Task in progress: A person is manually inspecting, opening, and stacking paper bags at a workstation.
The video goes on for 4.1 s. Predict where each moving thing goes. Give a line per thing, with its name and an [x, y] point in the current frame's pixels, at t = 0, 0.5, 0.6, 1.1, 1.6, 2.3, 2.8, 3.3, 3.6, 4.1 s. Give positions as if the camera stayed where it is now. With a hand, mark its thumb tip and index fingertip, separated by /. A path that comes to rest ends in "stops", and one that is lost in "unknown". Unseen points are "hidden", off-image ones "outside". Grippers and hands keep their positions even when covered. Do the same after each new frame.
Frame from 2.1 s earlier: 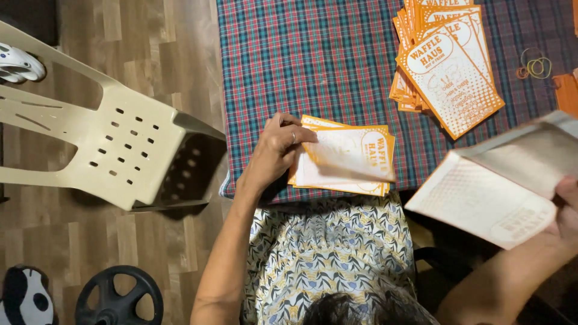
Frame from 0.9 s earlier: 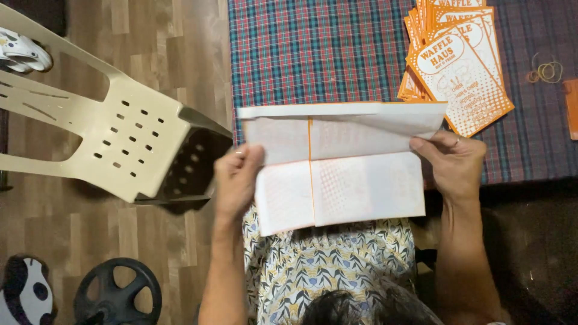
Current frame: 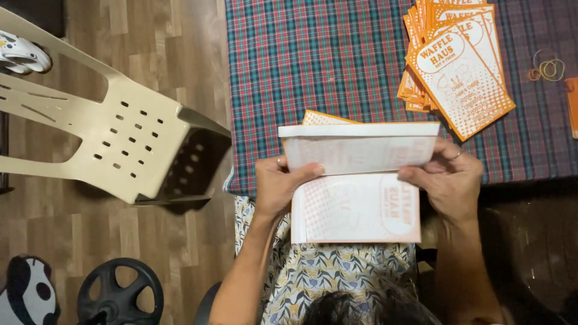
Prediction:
bunch of orange and white paper bags: [358, 179] [392, 165] [453, 172] [492, 195] [368, 175] [343, 174] [325, 164] [183, 153] [195, 162] [331, 176]
orange and white paper bag: hidden [324, 161] [345, 156] [353, 161] hidden hidden hidden hidden hidden hidden
orange and white paper bag: hidden hidden hidden hidden hidden hidden hidden [380, 148] [347, 145] hidden
left hand: [320, 169]/[312, 170] [315, 144]/[308, 166] [310, 136]/[299, 157] [326, 148]/[331, 137] [314, 156]/[307, 175] [289, 158]/[281, 176] [279, 170]/[275, 165] [161, 175]/[156, 172] [163, 186]/[159, 169] [282, 166]/[274, 164]
right hand: [406, 173]/[417, 150] [456, 159]/[475, 151] [498, 167]/[514, 165] [520, 177]/[530, 168] [402, 155]/[415, 145] [396, 148]/[400, 134] [386, 142]/[388, 128] [426, 130]/[431, 122] [402, 149]/[382, 151] [388, 159]/[396, 146]

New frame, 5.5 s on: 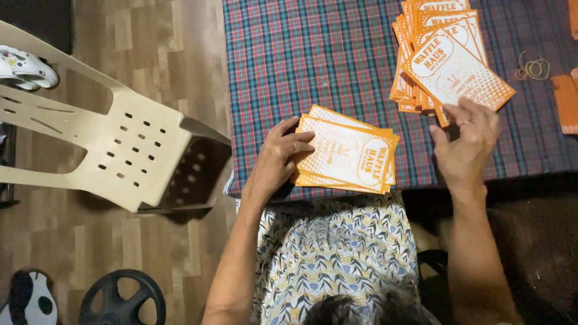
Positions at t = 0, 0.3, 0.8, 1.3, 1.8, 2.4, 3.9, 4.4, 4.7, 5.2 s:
bunch of orange and white paper bags: [345, 153] [316, 133] [316, 133] [316, 133] [316, 133] hidden hidden hidden hidden hidden
bunch of orange and white paper bags: [459, 77] [464, 78] [384, 156] [384, 172] [375, 169] [358, 142] [355, 178] [478, 180] [475, 174] [470, 163]
left hand: [306, 153]/[313, 145] [314, 151]/[315, 140] [321, 141]/[337, 136] [328, 163]/[336, 145] [328, 169]/[323, 148] [308, 192]/[308, 173] [326, 173]/[318, 165] [301, 138]/[295, 151] [317, 135]/[320, 134] [311, 129]/[316, 126]
right hand: [435, 125]/[443, 109] [474, 129]/[467, 109] [442, 142]/[440, 133] [419, 145]/[413, 137] [466, 136]/[410, 117] [401, 178]/[412, 142] [396, 168]/[410, 154] [523, 154]/[519, 153] unknown

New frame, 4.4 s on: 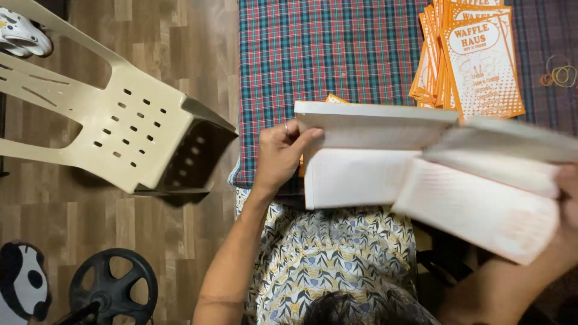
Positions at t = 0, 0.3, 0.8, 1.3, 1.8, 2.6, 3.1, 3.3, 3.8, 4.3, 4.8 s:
bunch of orange and white paper bags: [488, 185] [487, 180] [486, 168] [462, 174] [380, 167] [404, 162] [468, 190] [490, 200] [391, 161] [469, 171] [482, 217]
orange and white paper bag: [361, 152] [360, 158] [364, 148] [357, 140] hidden hidden hidden hidden hidden hidden hidden
orange and white paper bag: hidden hidden hidden hidden hidden [329, 157] [367, 146] [363, 150] hidden hidden hidden
left hand: [318, 131]/[311, 144] [336, 128]/[338, 128] [327, 122]/[333, 119] [327, 136]/[334, 126] [348, 158]/[341, 161] [321, 132]/[309, 160] [325, 135]/[340, 127] [345, 137]/[351, 121] [346, 157]/[350, 158] [323, 132]/[319, 146] [336, 138]/[347, 126]

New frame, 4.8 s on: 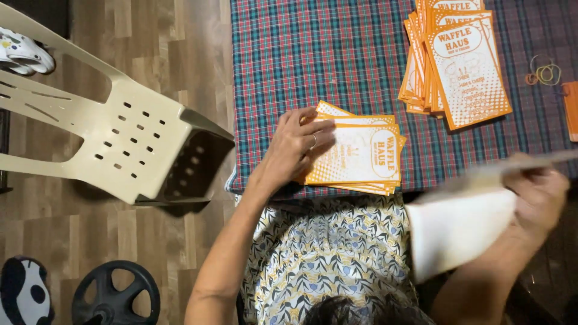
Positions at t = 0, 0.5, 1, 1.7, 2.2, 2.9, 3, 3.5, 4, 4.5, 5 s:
bunch of orange and white paper bags: [470, 217] [381, 164] [208, 138] [355, 158] [349, 153] [325, 141] stops
bunch of orange and white paper bags: [468, 74] [468, 74] [468, 74] [468, 74] [455, 80] [404, 83] [395, 88] [383, 95] [392, 97] [396, 104] [392, 106]
left hand: [324, 144]/[334, 132] [325, 156]/[319, 174] [166, 149]/[174, 155] [319, 123]/[327, 119] [324, 140]/[325, 130] [389, 168]/[378, 128] [385, 165]/[385, 137] [391, 162]/[391, 140] [386, 159]/[382, 122] [374, 156]/[370, 118] [367, 152]/[365, 119]
right hand: [503, 176]/[509, 172] [432, 149]/[448, 137] [415, 144]/[414, 133] [441, 124]/[467, 99] [478, 118]/[472, 105] [442, 119]/[449, 114] [440, 121]/[446, 116] [430, 126]/[435, 120] [390, 151]/[405, 121] [379, 156]/[392, 122] [375, 164]/[385, 127]

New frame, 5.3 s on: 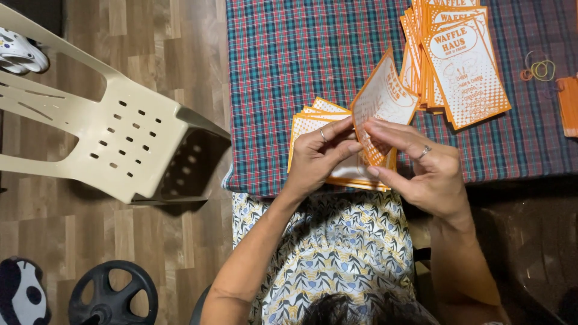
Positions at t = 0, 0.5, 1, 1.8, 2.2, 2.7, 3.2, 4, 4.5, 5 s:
bunch of orange and white paper bags: [384, 107] [386, 110] [376, 150] [396, 172] [369, 169] [373, 176] [387, 171] [448, 113] [449, 107] [449, 107]
orange and white paper bag: hidden hidden hidden hidden hidden hidden [314, 175] [365, 175] [358, 205] [367, 203]
left hand: [357, 149]/[353, 117] [347, 139]/[350, 113] [365, 151]/[349, 87] [348, 148]/[344, 152] [338, 151]/[333, 144] [343, 158]/[334, 151] [314, 135]/[311, 160] [330, 154]/[334, 155] [346, 176]/[341, 179] [350, 177]/[343, 180]
right hand: [366, 169]/[372, 132] [370, 175]/[367, 147] [395, 171]/[392, 160] [440, 153]/[458, 136] [411, 157]/[424, 141] [415, 155]/[430, 146] [433, 152]/[452, 144] [472, 116]/[512, 88] [391, 145]/[394, 138] [393, 149]/[391, 137]

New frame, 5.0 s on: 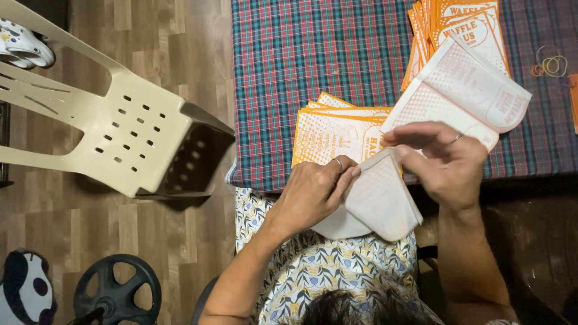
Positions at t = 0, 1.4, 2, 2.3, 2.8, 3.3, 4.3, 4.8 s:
bunch of orange and white paper bags: [456, 99] [456, 99] [478, 107] [514, 132] [398, 160] [388, 155] [390, 157] [421, 164]
orange and white paper bag: [372, 197] [364, 126] [351, 136] [312, 121] stops
left hand: [355, 171]/[348, 174] [350, 136]/[350, 108] [341, 153]/[341, 117] [349, 146]/[348, 109] [354, 151]/[353, 143] [352, 156]/[348, 150] [333, 142]/[330, 161] [346, 138]/[347, 135]
right hand: [399, 143]/[397, 130] [415, 117]/[413, 120] [515, 121]/[545, 122] [544, 134]/[548, 143] [448, 149]/[456, 145] [439, 154]/[449, 144] [439, 157]/[461, 147] [474, 161]/[494, 153]

